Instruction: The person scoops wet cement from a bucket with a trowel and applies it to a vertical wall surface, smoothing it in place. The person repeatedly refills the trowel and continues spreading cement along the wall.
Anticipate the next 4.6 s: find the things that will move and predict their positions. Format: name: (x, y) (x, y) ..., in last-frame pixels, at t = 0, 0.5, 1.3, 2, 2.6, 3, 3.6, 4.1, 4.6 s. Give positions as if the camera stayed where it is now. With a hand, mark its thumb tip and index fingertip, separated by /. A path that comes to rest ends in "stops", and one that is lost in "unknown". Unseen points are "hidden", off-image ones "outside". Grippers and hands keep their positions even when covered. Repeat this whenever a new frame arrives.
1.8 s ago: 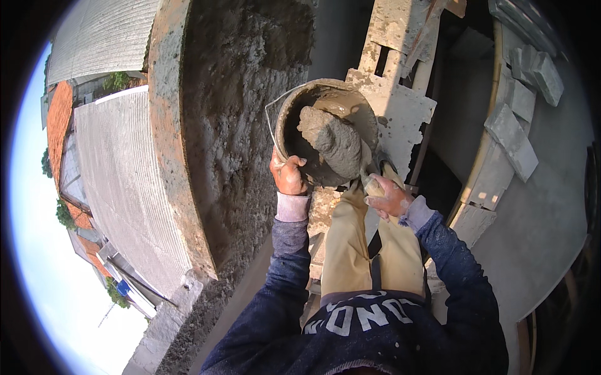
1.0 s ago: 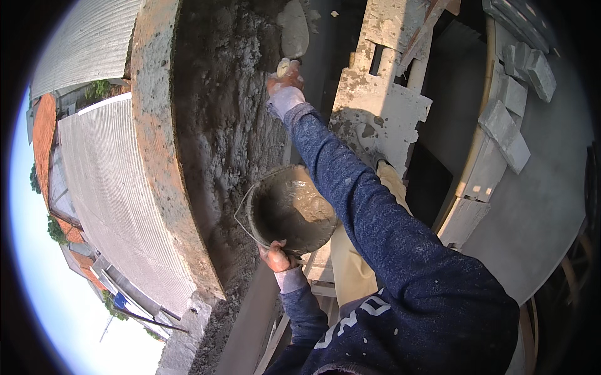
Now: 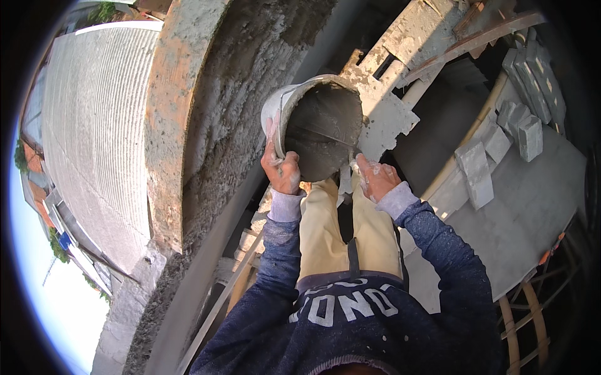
cement bucket with wire handle: (315, 127) (331, 125) (288, 140) (261, 216) (296, 181) (277, 221) (279, 233) (263, 201) (236, 236)
trowel with wooden handle: (336, 142) (335, 149) (382, 133) (322, 9) (342, 169) (317, 198) (294, 240) (313, 227) (481, 137)
left hand: (292, 158)/(282, 121) (296, 163)/(298, 114) (258, 169)/(247, 142) (247, 251)/(231, 231) (270, 220)/(244, 191) (252, 246)/(229, 216) (236, 260)/(211, 227) (240, 235)/(220, 206) (224, 269)/(209, 253)
right hand: (366, 182)/(362, 157) (359, 186)/(358, 157) (371, 193)/(372, 177) (277, 42)/(298, 36) (379, 216)/(380, 188) (371, 237)/(367, 215) (325, 279)/(318, 259) (337, 270)/(334, 246) (423, 152)/(440, 148)

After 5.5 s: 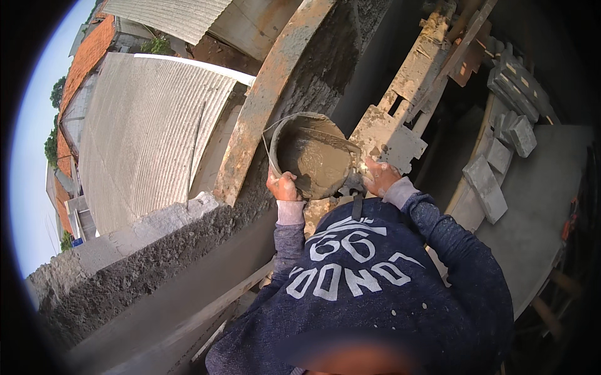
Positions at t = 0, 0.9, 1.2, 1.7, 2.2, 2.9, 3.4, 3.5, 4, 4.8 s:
cement bucket with wire handle: (311, 156) (317, 134) (314, 131) (292, 163) (272, 219) (292, 217) (288, 223) (287, 220) (284, 220) (300, 161)
trowel with wooden handle: (340, 147) (325, 161) (323, 146) (388, 106) (396, 78) (351, 58) (331, 56) (335, 53) (361, 45) (324, 142)
left hand: (290, 174)/(278, 155) (287, 154)/(282, 132) (287, 153)/(275, 135) (270, 185)/(267, 179) (261, 245)/(256, 244) (280, 255)/(276, 253) (276, 252)/(276, 253) (275, 249)/(275, 249) (276, 256)/(272, 252) (280, 184)/(267, 166)
right hand: (367, 182)/(367, 159) (353, 185)/(345, 174) (344, 184)/(338, 170) (385, 146)/(384, 137) (358, 85)/(373, 88) (316, 78)/(317, 80) (324, 74)/(325, 75) (329, 73)/(330, 73) (323, 66)/(335, 65) (362, 170)/(354, 147)

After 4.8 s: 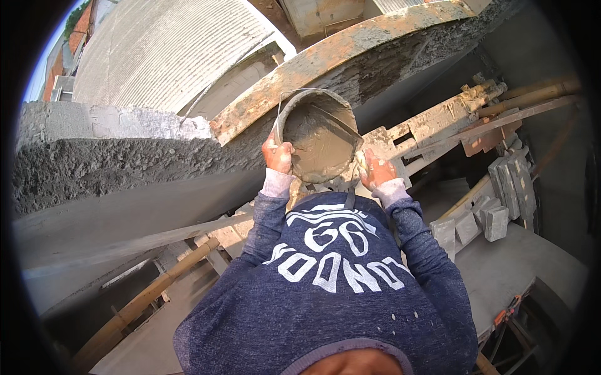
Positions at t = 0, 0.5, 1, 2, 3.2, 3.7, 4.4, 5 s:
cement bucket with wire handle: (318, 135) (317, 115) (313, 117) (320, 109) (314, 112) (327, 121) (310, 111) (298, 124)
trowel with wooden handle: (346, 131) (347, 105) (342, 98) (344, 101) (320, 135) (339, 142) (321, 134) (398, 119)
left hand: (289, 145)/(285, 123) (281, 129)/(278, 105) (297, 125)/(294, 99) (283, 117)/(281, 92) (285, 119)/(281, 96) (302, 129)/(314, 97) (274, 121)/(276, 121) (268, 141)/(268, 133)
right hand: (365, 173)/(369, 150) (360, 156)/(359, 128) (380, 141)/(371, 110) (355, 152)/(358, 132) (330, 170)/(341, 154) (357, 169)/(363, 156) (327, 177)/(328, 169) (376, 146)/(380, 140)

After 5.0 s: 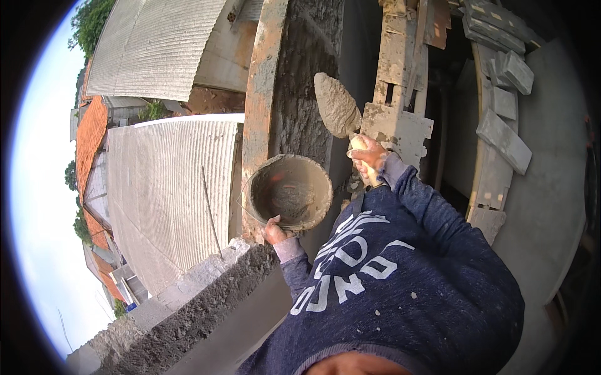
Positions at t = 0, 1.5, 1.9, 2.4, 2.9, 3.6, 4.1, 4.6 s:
cement bucket with wire handle: (289, 192) (307, 226) (302, 221) (304, 226) (316, 223) (307, 224) (306, 234) (304, 208)
trowel with wooden handle: (342, 115) (294, 51) (303, 44) (310, 23) (306, 42) (298, 37) (301, 59) (327, 127)
left hand: (282, 224)/(277, 218) (303, 251)/(293, 253) (295, 250)/(291, 251) (300, 255)/(286, 252) (311, 251)/(300, 251) (303, 254)/(292, 252) (303, 260)/(292, 258) (300, 235)/(284, 228)
right hand: (349, 155)/(350, 144) (284, 74)/(292, 70) (303, 67)/(304, 64) (301, 45)/(310, 41) (294, 59)/(299, 58) (297, 58)/(300, 55) (299, 81)/(308, 77) (352, 157)/(348, 147)

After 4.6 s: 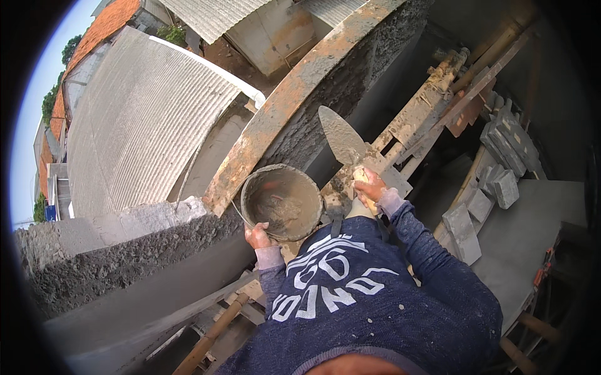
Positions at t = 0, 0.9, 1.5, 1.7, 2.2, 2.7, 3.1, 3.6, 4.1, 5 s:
cement bucket with wire handle: (282, 202) (272, 183) (288, 174) (287, 159) (267, 181) (266, 199) (273, 209) (274, 209) (280, 201) (283, 207)
trowel with wooden handle: (347, 145) (297, 167) (298, 198) (294, 185) (410, 102) (385, 45) (376, 54) (377, 43) (423, 65) (375, 76)
left hand: (265, 226)/(252, 211) (259, 202)/(246, 179) (258, 196)/(253, 178) (255, 188)/(251, 180) (249, 205)/(239, 200) (254, 226)/(234, 219) (261, 236)/(250, 236) (261, 238)/(252, 238) (266, 228)/(251, 223) (275, 236)/(259, 232)
right hand: (353, 183)/(353, 172) (339, 206)/(326, 181) (324, 227)/(321, 218) (326, 223)/(322, 216) (394, 130)/(396, 128) (363, 53)/(370, 57) (357, 57)/(360, 60) (365, 52)/(367, 54) (396, 65)/(400, 70) (375, 86)/(372, 89)

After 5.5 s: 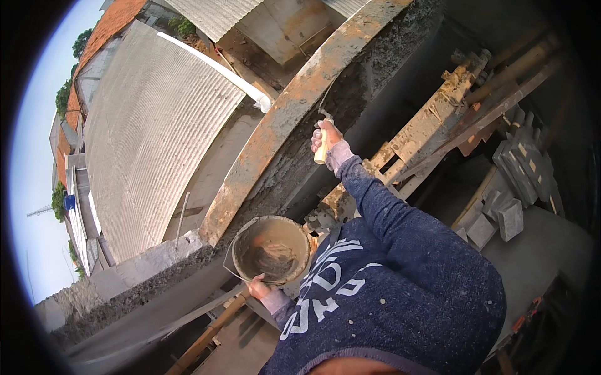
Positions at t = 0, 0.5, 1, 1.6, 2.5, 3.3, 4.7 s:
cement bucket with wire handle: (271, 250) (274, 251) (267, 271) (250, 266) (243, 253) (255, 265) (252, 253)
trowel with wooden handle: (325, 105) (361, 92) (362, 76) (327, 110) (409, 159) (334, 113) (348, 124)
left hand: (263, 279)/(250, 270) (263, 276)/(253, 268) (259, 297)/(249, 290) (239, 288)/(234, 285) (230, 275)/(224, 266) (245, 288)/(241, 286) (241, 278)/(238, 276)
right hand: (321, 122)/(321, 125) (345, 109)/(353, 109) (342, 97)/(353, 96) (302, 136)/(315, 133) (369, 158)/(381, 165) (314, 128)/(312, 129) (324, 139)/(331, 140)

